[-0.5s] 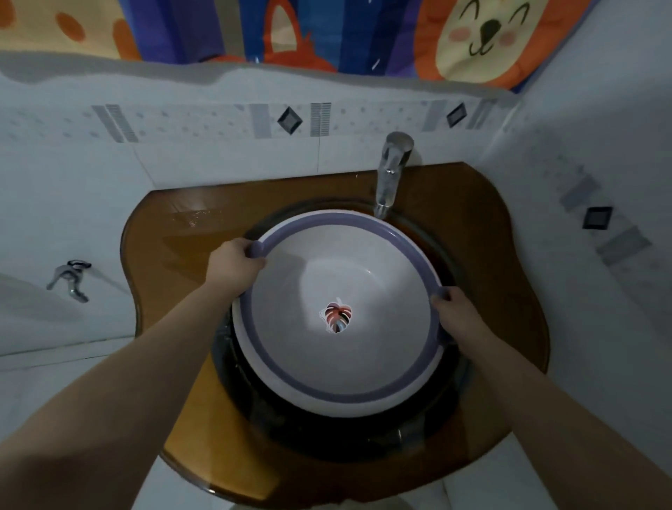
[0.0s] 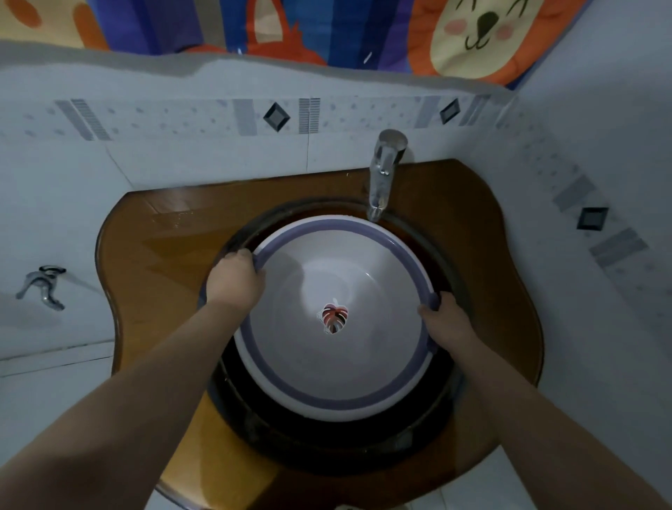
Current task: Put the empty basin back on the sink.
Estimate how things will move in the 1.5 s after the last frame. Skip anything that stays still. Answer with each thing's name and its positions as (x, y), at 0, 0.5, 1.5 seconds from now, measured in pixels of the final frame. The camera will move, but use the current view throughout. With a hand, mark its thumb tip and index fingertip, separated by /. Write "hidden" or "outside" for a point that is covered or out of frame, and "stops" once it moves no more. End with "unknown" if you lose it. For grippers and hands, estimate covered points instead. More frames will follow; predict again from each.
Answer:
left hand: (259, 267)/(249, 267) (244, 288)/(237, 298) (238, 307)/(235, 324)
right hand: (421, 306)/(435, 296) (425, 316)/(433, 324) (422, 310)/(431, 309)

